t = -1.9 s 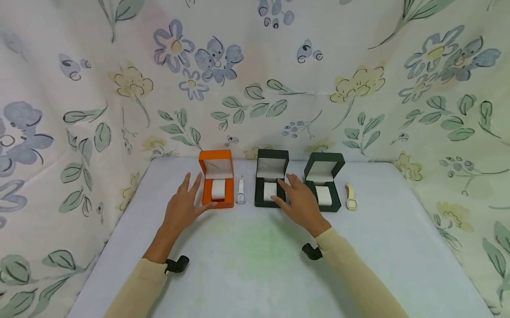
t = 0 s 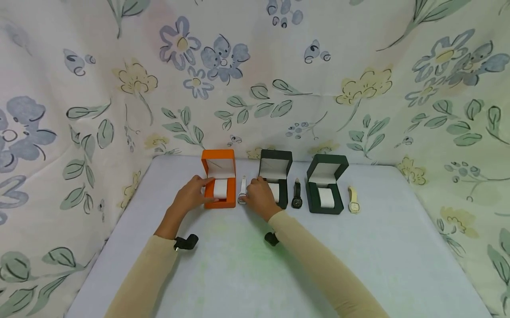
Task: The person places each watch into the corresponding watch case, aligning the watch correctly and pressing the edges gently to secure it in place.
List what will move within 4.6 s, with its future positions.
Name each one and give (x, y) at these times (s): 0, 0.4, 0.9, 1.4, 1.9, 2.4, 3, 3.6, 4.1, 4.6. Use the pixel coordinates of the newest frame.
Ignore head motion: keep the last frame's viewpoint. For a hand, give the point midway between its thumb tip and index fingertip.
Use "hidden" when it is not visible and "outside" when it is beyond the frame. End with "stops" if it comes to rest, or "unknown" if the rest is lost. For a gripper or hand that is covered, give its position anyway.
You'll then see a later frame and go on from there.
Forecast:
white wristwatch: (242, 199) (242, 198) (241, 198) (240, 199) (241, 199) (242, 199) (243, 197) (250, 196) (265, 192) (279, 193)
white watch cushion: (220, 189) (220, 189) (220, 189) (220, 189) (220, 189) (220, 189) (219, 188) (220, 185) (226, 182) (241, 186)
left hand: (214, 191) (216, 191) (216, 190) (216, 190) (216, 191) (216, 191) (215, 190) (215, 188) (221, 185) (239, 187)
right hand: (244, 199) (243, 200) (242, 195) (240, 200) (240, 201) (241, 201) (242, 198) (248, 199) (262, 194) (274, 191)

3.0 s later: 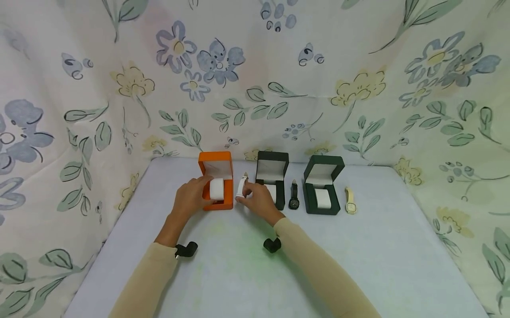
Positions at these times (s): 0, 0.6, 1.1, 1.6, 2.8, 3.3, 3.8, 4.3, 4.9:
white wristwatch: (240, 198) (247, 197) (260, 192) (274, 193) (275, 195) (271, 196) (267, 192) (266, 191) (270, 197)
white watch cushion: (217, 189) (217, 187) (223, 184) (238, 187) (261, 195) (261, 194) (257, 191) (257, 191) (262, 196)
left hand: (213, 191) (212, 189) (218, 186) (235, 188) (259, 195) (258, 194) (254, 192) (254, 192) (258, 195)
right hand: (239, 200) (244, 200) (258, 195) (270, 192) (272, 192) (271, 194) (268, 194) (267, 195) (270, 198)

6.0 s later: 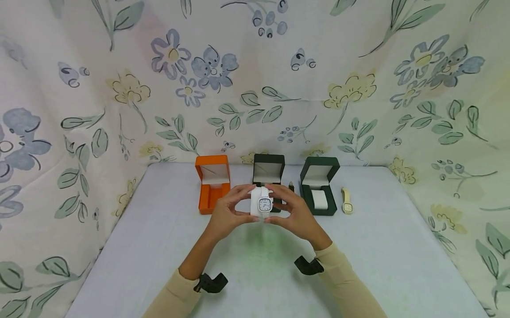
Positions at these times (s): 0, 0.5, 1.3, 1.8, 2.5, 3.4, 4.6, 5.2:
white wristwatch: (265, 205) (265, 204) (263, 205) (262, 204) (260, 202) (258, 201) (246, 198) (232, 195)
white watch cushion: (260, 202) (261, 203) (261, 203) (261, 203) (258, 204) (257, 203) (245, 200) (232, 198)
left hand: (257, 202) (258, 203) (258, 203) (258, 203) (254, 203) (254, 203) (241, 200) (228, 197)
right hand: (265, 204) (265, 202) (263, 202) (263, 201) (261, 205) (258, 204) (250, 202) (237, 200)

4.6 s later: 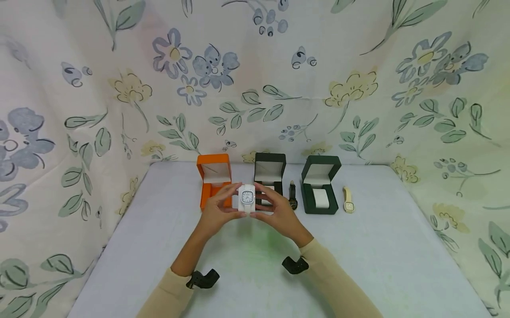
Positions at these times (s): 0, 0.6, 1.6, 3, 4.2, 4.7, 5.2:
white wristwatch: (247, 197) (233, 194) (222, 191) (215, 188) stops
white watch cushion: (246, 199) (233, 197) (222, 195) (215, 193) stops
left hand: (243, 199) (229, 196) (218, 194) (211, 192) (211, 193) (203, 194) (204, 197)
right hand: (251, 200) (238, 198) (226, 195) (218, 192) (218, 193) (224, 175) (222, 159)

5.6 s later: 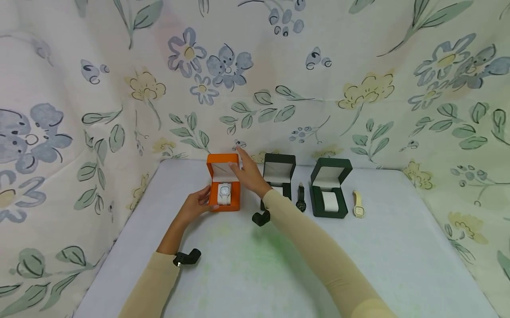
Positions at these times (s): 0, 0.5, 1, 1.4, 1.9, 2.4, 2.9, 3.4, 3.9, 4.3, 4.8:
right hand: (232, 154) (230, 156) (228, 162) (227, 166) (227, 170) (226, 175) (226, 179) (226, 184) (226, 186) (227, 189) (227, 191)

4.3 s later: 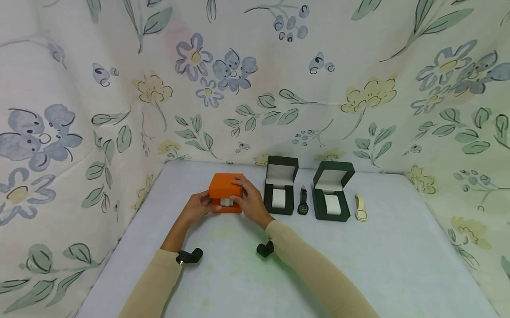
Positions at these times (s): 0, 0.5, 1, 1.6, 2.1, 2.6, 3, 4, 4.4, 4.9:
left hand: (217, 199) (216, 199) (217, 199) (216, 199) (217, 199) (214, 196) (212, 190) (236, 186) (245, 187) (259, 188)
right hand: (231, 190) (231, 192) (231, 195) (231, 197) (232, 198) (233, 198) (244, 196) (291, 189) (305, 190) (307, 197)

